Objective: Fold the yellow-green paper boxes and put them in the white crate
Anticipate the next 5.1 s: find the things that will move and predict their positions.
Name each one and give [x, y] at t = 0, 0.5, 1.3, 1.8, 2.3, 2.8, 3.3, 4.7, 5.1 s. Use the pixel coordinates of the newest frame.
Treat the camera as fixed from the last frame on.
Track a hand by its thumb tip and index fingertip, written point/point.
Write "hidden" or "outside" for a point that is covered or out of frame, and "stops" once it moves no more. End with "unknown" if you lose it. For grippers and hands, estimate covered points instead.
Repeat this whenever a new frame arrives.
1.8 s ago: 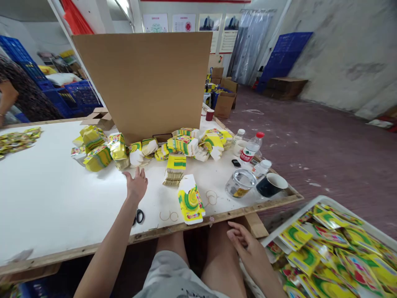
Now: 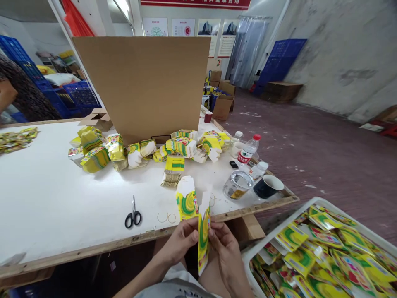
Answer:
yellow-green paper box: [204, 230] [203, 228] [205, 235] [213, 230] [217, 253] [215, 251] [221, 256] hidden hidden
yellow-green paper box: [187, 199] [187, 199] [187, 199] [187, 199] [187, 199] [187, 199] [187, 199] [206, 233] [206, 225]
left hand: [198, 230]/[210, 218] [202, 226]/[208, 217] [207, 227]/[215, 226] [211, 236]/[204, 210] [218, 255]/[212, 224] [214, 249]/[218, 225] [222, 249]/[222, 224] [203, 243]/[215, 229] [206, 224]/[207, 223]
right hand: [209, 228]/[209, 226] [211, 230]/[211, 223] [217, 231]/[217, 219] [222, 232]/[224, 218] [226, 232]/[222, 234] [220, 237]/[218, 223] [227, 232]/[221, 223] [216, 231]/[212, 229] [213, 233]/[211, 236]

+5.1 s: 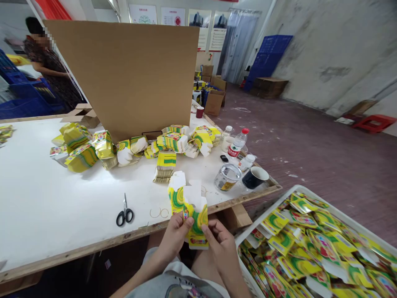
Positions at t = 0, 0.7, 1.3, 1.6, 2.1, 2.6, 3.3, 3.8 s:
yellow-green paper box: [196, 218] [208, 242] [206, 241] [208, 243] [259, 239] hidden hidden hidden
yellow-green paper box: [177, 193] [177, 193] [177, 193] [177, 193] [180, 193] [195, 203] [198, 223] [197, 218]
left hand: [196, 217]/[198, 215] [205, 243]/[201, 219] [204, 235]/[206, 214] [206, 235]/[204, 215] [195, 228]/[197, 206] [192, 236]/[201, 229] [194, 223]/[201, 211] [193, 215]/[196, 212]
right hand: [203, 225]/[201, 227] [215, 223]/[212, 224] [211, 226]/[210, 214] [209, 227]/[209, 216] [249, 234]/[245, 227] [202, 214]/[202, 212] [201, 225]/[199, 220] [204, 224]/[201, 227]

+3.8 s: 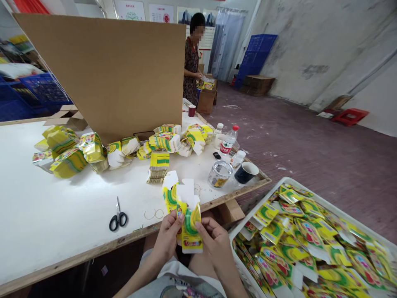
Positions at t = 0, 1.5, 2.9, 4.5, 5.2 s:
yellow-green paper box: [189, 217] [198, 241] hidden hidden hidden
handful of peanuts: hidden hidden hidden [216, 132] [193, 211]
left hand: [186, 214]/[190, 211] [197, 236]/[197, 212] [174, 219]/[181, 210] [174, 213]/[180, 203] [185, 202]/[189, 196]
right hand: [197, 222]/[195, 225] [199, 223]/[199, 213] [207, 144]/[210, 140] [213, 118]/[212, 118] [192, 189]/[188, 203]

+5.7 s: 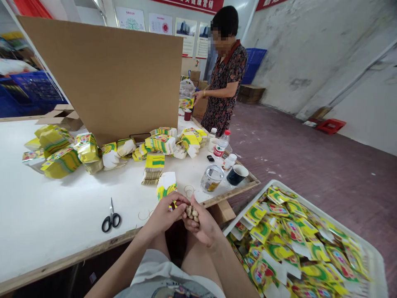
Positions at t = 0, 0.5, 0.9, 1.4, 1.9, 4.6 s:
single peanut: hidden [174, 199] [181, 204] [187, 207] [187, 207] hidden
left hand: [186, 204]/[189, 205] [179, 196]/[181, 197] [181, 200]/[183, 202] [185, 206]/[188, 205] [185, 207]/[186, 206] [197, 215]/[193, 218]
right hand: [191, 192]/[183, 207] [188, 202]/[186, 206] [182, 203]/[182, 219] [189, 207]/[185, 207] [187, 208]/[184, 207] [194, 217]/[187, 212]

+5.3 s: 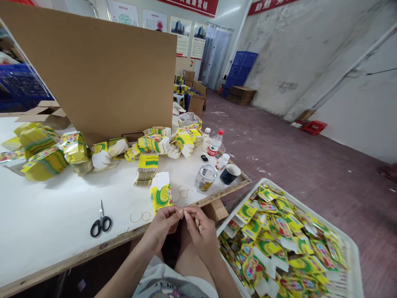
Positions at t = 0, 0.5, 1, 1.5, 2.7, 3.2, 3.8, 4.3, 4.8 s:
handful of peanuts: [197, 223] [198, 224] [198, 225] [201, 225] [196, 236] hidden hidden [192, 230] hidden
left hand: [184, 209]/[182, 219] [188, 209]/[187, 220] [189, 213]/[183, 218] [189, 215]/[188, 217] [184, 210]/[182, 220] [176, 217]/[175, 221] [180, 215]/[177, 223] [187, 228]/[191, 220] [182, 215]/[180, 220]
right hand: [186, 214]/[182, 211] [190, 213]/[185, 210] [188, 215]/[185, 212] [188, 217]/[185, 212] [194, 212]/[189, 216] unknown

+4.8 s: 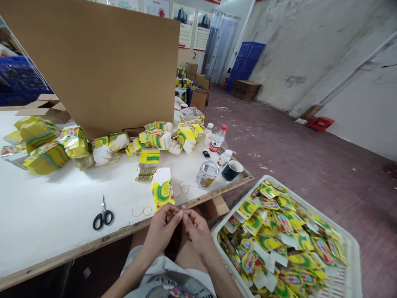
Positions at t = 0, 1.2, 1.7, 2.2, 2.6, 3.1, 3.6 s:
handful of peanuts: hidden hidden [199, 235] [196, 232] [195, 230] [193, 228] [195, 233]
single peanut: [183, 212] [185, 218] [175, 214] hidden hidden hidden hidden
left hand: [183, 212]/[181, 216] [186, 222]/[184, 230] [172, 213]/[171, 221] [176, 224]/[175, 226] [181, 217]/[178, 226] [196, 229]/[195, 224] [193, 230]/[196, 228]

